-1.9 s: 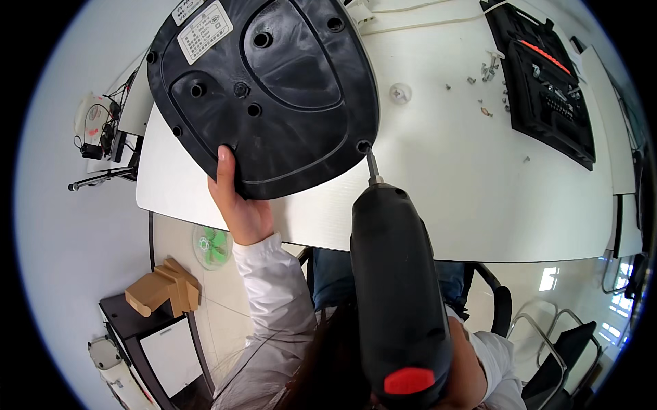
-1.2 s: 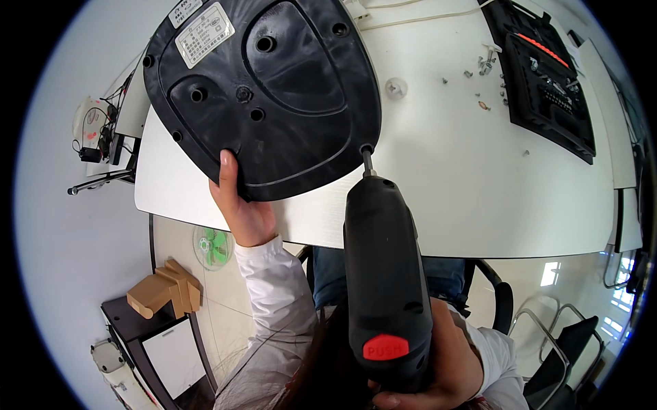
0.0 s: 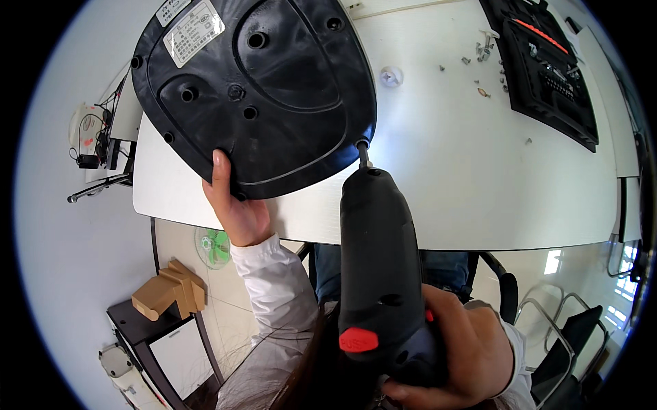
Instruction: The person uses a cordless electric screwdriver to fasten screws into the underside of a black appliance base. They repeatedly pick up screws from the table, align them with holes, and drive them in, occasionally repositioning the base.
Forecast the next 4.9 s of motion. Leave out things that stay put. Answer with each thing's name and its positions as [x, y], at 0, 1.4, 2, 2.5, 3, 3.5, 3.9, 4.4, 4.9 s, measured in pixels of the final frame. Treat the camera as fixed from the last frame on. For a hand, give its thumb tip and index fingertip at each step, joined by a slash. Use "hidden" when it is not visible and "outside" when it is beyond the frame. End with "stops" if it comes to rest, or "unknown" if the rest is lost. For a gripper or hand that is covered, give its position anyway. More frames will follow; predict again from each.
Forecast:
black appliance base: [255, 88] [271, 92] [335, 80] [341, 63] [257, 31] [260, 51] [257, 81] [275, 90] [284, 87]
black and red cordless screwdriver: [382, 266] [367, 287] [406, 265] [417, 260] [535, 247] [541, 155] [486, 192] [490, 170] [490, 171]
left hand: [212, 157]/[215, 132] [214, 155]/[213, 130] [264, 109]/[244, 78] [287, 88]/[259, 66] [181, 87]/[209, 70] [195, 115]/[216, 94] [209, 150]/[226, 124] [226, 157]/[227, 132] [229, 157]/[229, 132]
right hand: [378, 385]/[405, 275] [384, 376]/[410, 289] [454, 323]/[453, 272] [491, 298]/[472, 263] [579, 341]/[563, 252] [537, 237]/[540, 178] [525, 234]/[512, 192] [540, 178]/[511, 134] [449, 75]/[444, 66]

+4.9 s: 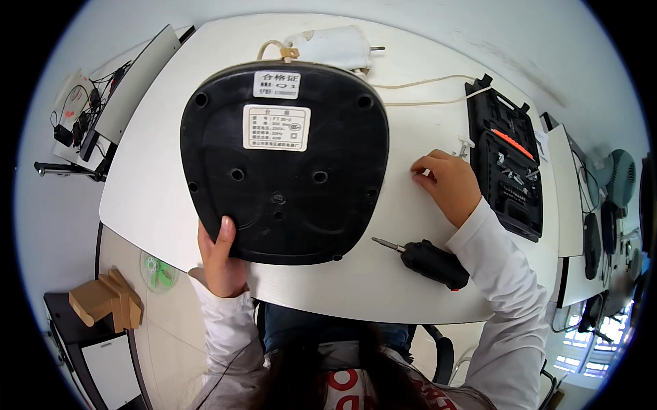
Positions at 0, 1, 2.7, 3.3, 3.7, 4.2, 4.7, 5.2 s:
black appliance base: [283, 164] [269, 149] [238, 156] [240, 155] [242, 155] stops
small silver screw: [414, 172] [435, 176] hidden hidden hidden hidden hidden hidden
left hand: [224, 218]/[221, 189] [217, 210]/[221, 184] [189, 222]/[204, 198] [189, 223]/[202, 200] unknown
right hand: [421, 178]/[419, 169] [446, 173]/[435, 168] [457, 161]/[453, 150] [458, 163]/[456, 155] [451, 166]/[449, 158] [454, 176]/[452, 168] [468, 179]/[461, 170] [466, 192]/[466, 183]

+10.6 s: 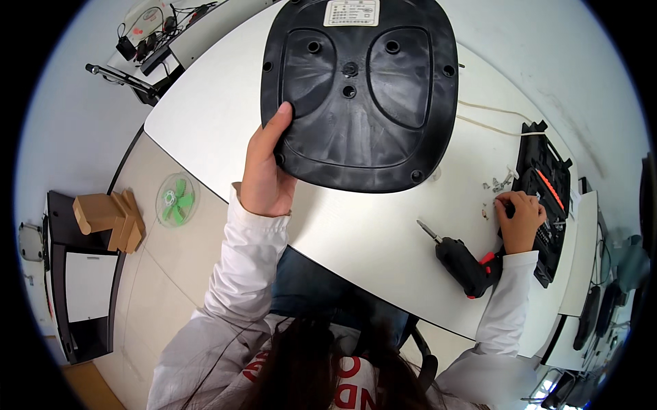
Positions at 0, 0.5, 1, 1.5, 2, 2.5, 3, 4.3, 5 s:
black appliance base: [357, 87] [355, 99] [327, 111] [321, 117] [315, 118] [319, 119] [326, 118] [353, 121] [356, 111]
small silver screw: [496, 200] [501, 198] [495, 204] [501, 211] [494, 204] [493, 204] [492, 203] [519, 207] [459, 151]
left hand: [281, 105]/[304, 100] [277, 119]/[299, 108] [258, 151]/[278, 133] [252, 154]/[271, 138] [248, 157]/[265, 140] [248, 157]/[266, 140] [255, 154]/[271, 137] [277, 151]/[286, 134] [280, 142]/[296, 129]
right hand: [501, 203]/[503, 201] [503, 203]/[506, 201] [497, 210]/[510, 207] [506, 216]/[511, 208] [498, 212]/[504, 207] [497, 212]/[501, 203] [495, 211]/[499, 204] [516, 212]/[527, 205] [456, 169]/[470, 156]

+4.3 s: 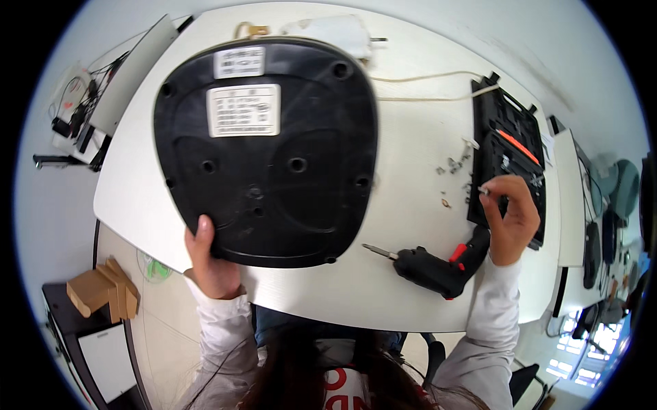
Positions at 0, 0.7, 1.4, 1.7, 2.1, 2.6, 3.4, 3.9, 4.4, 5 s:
black appliance base: [265, 154] [258, 148] [262, 150] [264, 151] [286, 150] [289, 152] [255, 151] [281, 163] [283, 162] [286, 165]
black and red cordless screwdriver: [433, 272] [433, 272] [433, 272] [433, 272] [433, 272] [433, 272] [434, 268] [493, 290] [466, 290] [462, 293]
small silver screw: [483, 191] [373, 176] [360, 167] [355, 160] [401, 142] hidden hidden hidden hidden hidden
right hand: [481, 197]/[491, 187] [375, 199]/[387, 181] [369, 183]/[373, 167] [361, 173]/[365, 161] [404, 149]/[410, 146] [415, 144]/[415, 146] [459, 273]/[454, 255] [489, 331]/[483, 323] [455, 352]/[473, 321] [454, 360]/[479, 319]

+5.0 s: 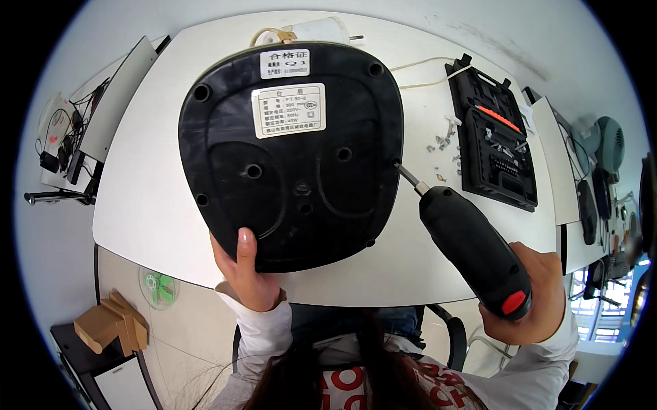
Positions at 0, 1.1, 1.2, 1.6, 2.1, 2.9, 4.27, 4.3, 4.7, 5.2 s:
black appliance base: [291, 158] [278, 164] [275, 165] [274, 164] [278, 165] [281, 165] [257, 160] [256, 159] [251, 162] [254, 167]
black and red cordless screwdriver: [474, 249] [460, 258] [457, 258] [456, 258] [460, 254] [453, 249] [454, 255] [449, 254] [437, 242] [446, 225]
left hand: [239, 230]/[228, 199] [227, 241]/[221, 209] [226, 241]/[220, 210] [227, 241]/[220, 210] [232, 242]/[221, 212] [236, 243]/[221, 214] [211, 242]/[216, 210] [211, 241]/[216, 209] [207, 244]/[212, 213] [208, 251]/[213, 220]
right hand: [481, 314]/[495, 269] [483, 319]/[496, 270] [480, 323]/[495, 270] [476, 325]/[494, 269] [482, 315]/[492, 268] [479, 307]/[487, 262] [470, 295]/[477, 259] [466, 294]/[472, 257] [455, 277]/[457, 238] [484, 178]/[484, 160]

